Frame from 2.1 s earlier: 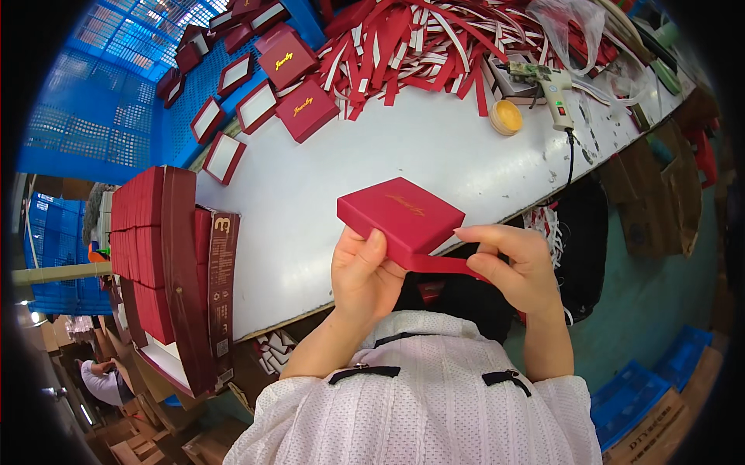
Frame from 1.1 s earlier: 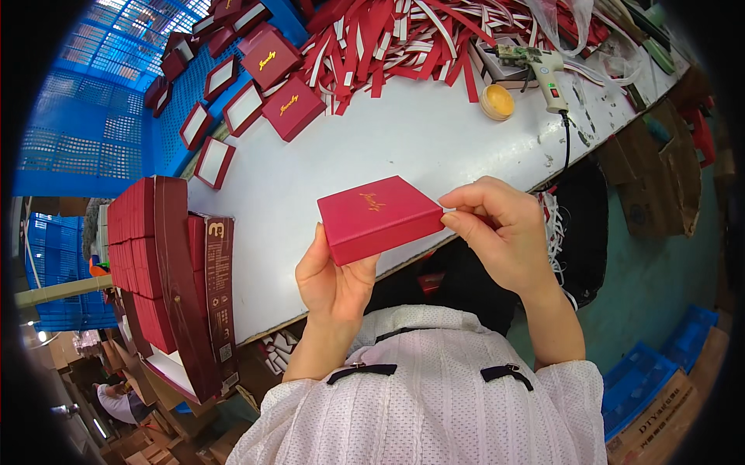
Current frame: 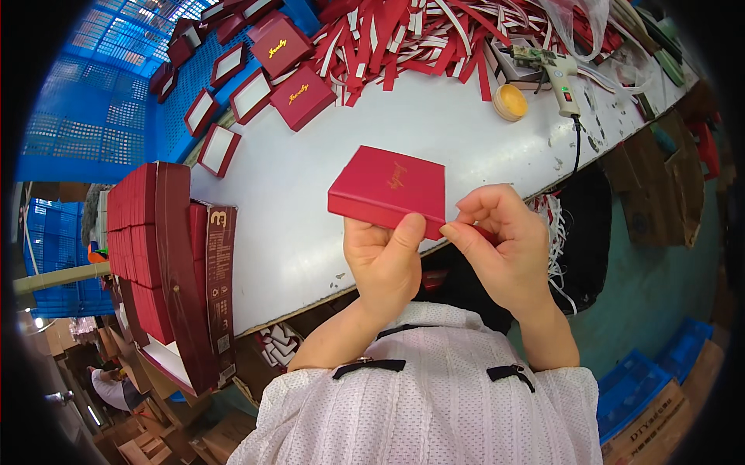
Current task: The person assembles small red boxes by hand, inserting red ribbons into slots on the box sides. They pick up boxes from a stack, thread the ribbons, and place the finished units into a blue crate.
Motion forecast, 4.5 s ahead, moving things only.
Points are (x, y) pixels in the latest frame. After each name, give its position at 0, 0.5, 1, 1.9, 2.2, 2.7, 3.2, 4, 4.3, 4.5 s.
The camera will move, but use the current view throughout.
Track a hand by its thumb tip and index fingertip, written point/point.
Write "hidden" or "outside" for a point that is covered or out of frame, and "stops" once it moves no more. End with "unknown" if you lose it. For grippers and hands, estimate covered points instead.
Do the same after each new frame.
red Jewelry box lid: (389, 189) (394, 200) (387, 187) (399, 197) (418, 219) (400, 224) (377, 248) (141, 293) (138, 291) hidden
red ribbon strip: (402, 221) (432, 218) (424, 220) (462, 210) (458, 228) (442, 223) hidden hidden hidden hidden
red ribbon strip: hidden hidden hidden hidden hidden hidden hidden (364, 186) (369, 239) (351, 282)
left hand: (401, 217)/(391, 187) (316, 200)/(341, 189) (363, 201)/(391, 180) (329, 201)/(359, 184) (385, 196)/(428, 181) (352, 206)/(393, 189) (379, 254)/(368, 241) (136, 303)/(144, 300) (137, 304)/(145, 302) (129, 278)/(122, 267)
right hand: (451, 227)/(463, 208) (484, 205)/(477, 189) (457, 232)/(450, 213) (501, 205)/(507, 163) (467, 230)/(476, 197) (445, 223)/(434, 228) (393, 142)/(386, 131) (377, 177)/(362, 169) (383, 217)/(365, 204) (372, 263)/(355, 242)

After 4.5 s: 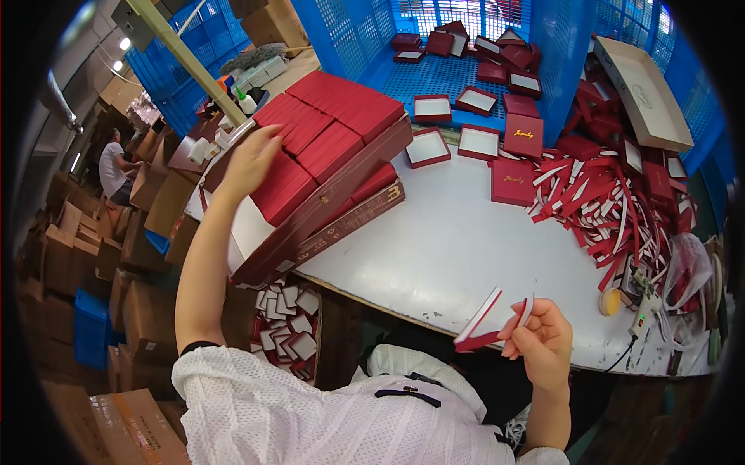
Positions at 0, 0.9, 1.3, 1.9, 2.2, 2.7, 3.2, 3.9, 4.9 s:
red ribbon strip: (491, 328) (479, 336) (481, 342) (480, 342) (477, 338) (474, 339) (472, 342) (499, 326) (489, 344)
left hand: (279, 142)/(277, 128) (343, 169)/(344, 131) (335, 164)/(337, 124) (251, 147)/(241, 141) (267, 174)/(253, 163) (264, 157)/(256, 151) (268, 152)/(266, 156) (500, 312)/(495, 313) (419, 290)/(418, 298)
right hand: (518, 328)/(516, 309) (496, 324)/(488, 318) (495, 331)/(487, 327) (498, 328)/(492, 327) (492, 324)/(487, 325) (491, 323)/(486, 324) (487, 327)/(482, 327) (506, 328)/(504, 323) (574, 416)/(576, 407)

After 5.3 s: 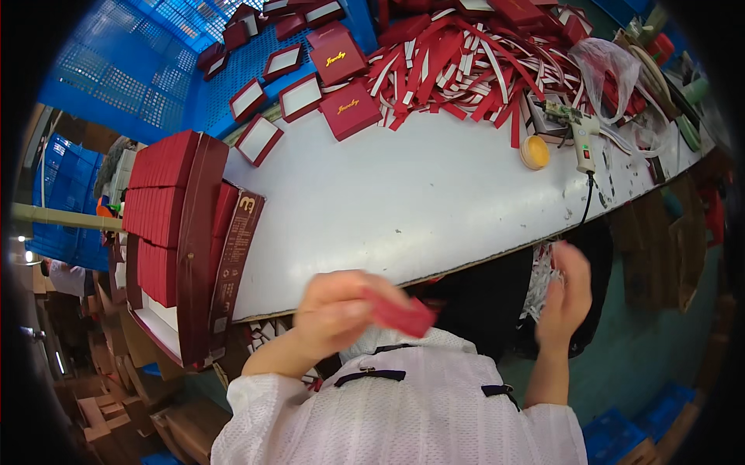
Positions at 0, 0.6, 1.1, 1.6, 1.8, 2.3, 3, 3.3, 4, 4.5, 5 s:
red Jewelry box lid: (350, 110) (359, 107) (457, 226) (435, 212) (446, 230) (444, 229) (432, 222) (433, 231) (430, 218) (435, 220) (437, 220)
red ribbon strip: (402, 314) (573, 295) (520, 213) (486, 275) (471, 274) (474, 283) (474, 259) (484, 250) (465, 245) (451, 244) (454, 245)
left hand: (364, 311)/(391, 313) (359, 137)/(336, 92) (449, 267)/(445, 182) (413, 221)/(434, 203) (410, 223)/(449, 216) (448, 256)/(462, 236) (385, 219)/(406, 204) (368, 223)/(387, 207) (370, 201)/(410, 197) (384, 226)/(427, 207) (373, 199)/(414, 198)
right hand: (548, 274)/(562, 248) (613, 323)/(587, 349) (479, 246)/(506, 221) (492, 287)/(490, 291) (486, 286)/(488, 300) (488, 296)/(492, 310) (507, 260)/(506, 242) (513, 246)/(512, 228) (515, 249)/(515, 231) (489, 255)/(487, 236) (502, 237)/(505, 219)

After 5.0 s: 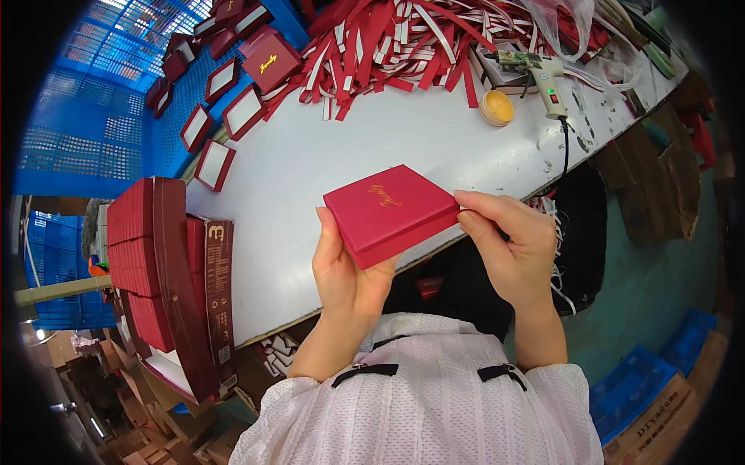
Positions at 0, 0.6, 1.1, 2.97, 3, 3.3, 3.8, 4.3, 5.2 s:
red Jewelry box lid: (390, 213) (402, 224) (410, 246) (132, 336) (137, 327) hidden hidden hidden hidden
red ribbon strip: (413, 236) (448, 261) (439, 251) hidden hidden hidden hidden hidden hidden
red ribbon strip: hidden hidden hidden hidden hidden hidden hidden (386, 166) (409, 228)
left hand: (318, 208)/(358, 196) (353, 206)/(401, 194) (369, 215)/(416, 204) (122, 351)/(129, 344) (127, 341)/(135, 336) (134, 316)/(139, 308) (124, 334)/(114, 337) (382, 204)/(380, 186) (397, 234)/(413, 237)
right hand: (467, 214)/(465, 195) (467, 241)/(477, 205) (454, 238)/(490, 184) (492, 140)/(493, 138) (480, 142)/(481, 141) (465, 177)/(464, 171) (419, 94)/(423, 78) (391, 213)/(399, 217) (436, 242)/(433, 220)

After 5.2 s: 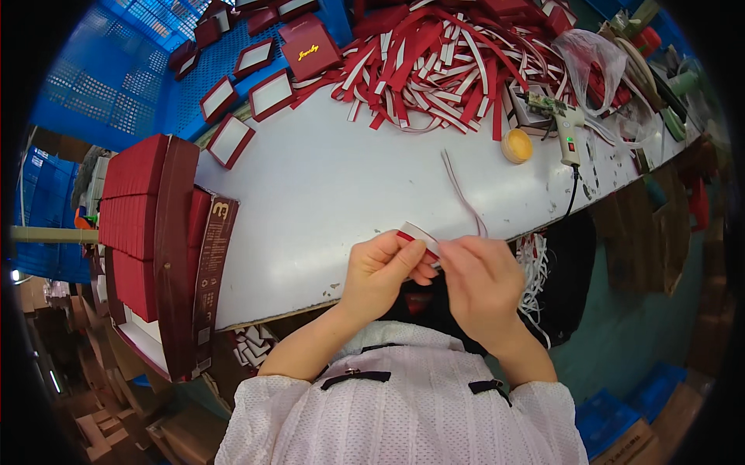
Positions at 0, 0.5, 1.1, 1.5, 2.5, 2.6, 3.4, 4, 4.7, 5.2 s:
red Jewelry box lid: (271, 95) (271, 95) (271, 95) (271, 95) (371, 162) (398, 198) (403, 233) (397, 246) (393, 235) (406, 247)
red ribbon strip: (428, 242) (459, 230) (370, 288) (478, 280) (482, 230) (504, 214) (429, 278) (431, 289) (431, 272) (433, 269)
left hand: (416, 245)/(429, 250) (427, 261)/(433, 257) (271, 271)/(279, 277) (392, 232)/(397, 210) (307, 185)/(346, 171) (323, 207)/(369, 194) (414, 263)/(411, 225) (408, 283)/(420, 256) (331, 239)/(351, 221) (336, 242)/(357, 229)
right hand: (451, 259)/(455, 238) (461, 258)/(459, 252) (564, 279)/(569, 273) (487, 293)/(488, 274) (473, 241)/(464, 249) (481, 233)/(487, 225) (445, 287)/(451, 295) (443, 297)/(453, 307) (476, 271)/(475, 253) (477, 268)/(475, 252)

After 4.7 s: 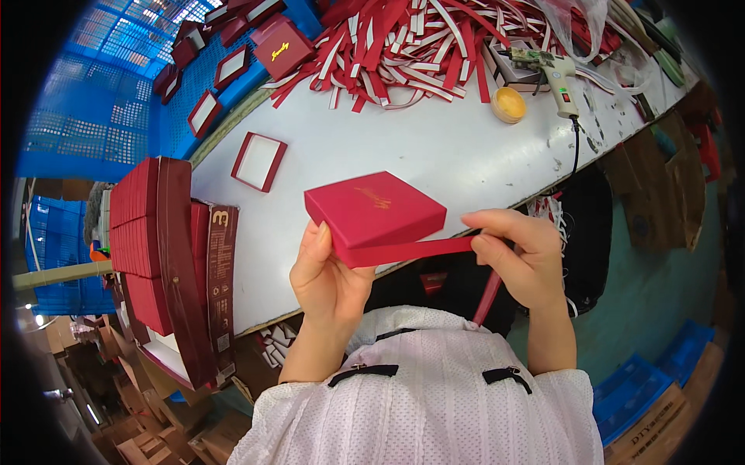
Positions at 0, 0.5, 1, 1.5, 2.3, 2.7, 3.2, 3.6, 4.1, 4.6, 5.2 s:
red Jewelry box lid: (375, 214) (392, 225) (398, 234) (388, 204) (397, 194) (405, 204) (408, 212) (403, 215) (406, 214) (414, 243) (376, 232)
red ribbon strip: (425, 249) (425, 245) (426, 253) (428, 229) (427, 224) (424, 231) (422, 231) (420, 234) (461, 250) (443, 248) hidden
left hand: (312, 228)/(330, 206) (320, 231)/(337, 214) (324, 236)/(344, 216) (319, 201)/(352, 186) (337, 192)/(369, 181) (338, 202)/(370, 191) (338, 212)/(369, 202) (335, 216)/(365, 204) (356, 203)/(398, 190) (387, 215)/(425, 203) (401, 266)/(357, 189)
right hand: (475, 242)/(470, 222) (474, 238)/(468, 221) (470, 236)/(464, 219) (488, 225)/(485, 205) (487, 218)/(484, 200) (479, 207)/(480, 193) (478, 212)/(481, 198) (473, 215)/(478, 200) (481, 230)/(496, 195) (442, 262)/(492, 194) (389, 242)/(397, 254)

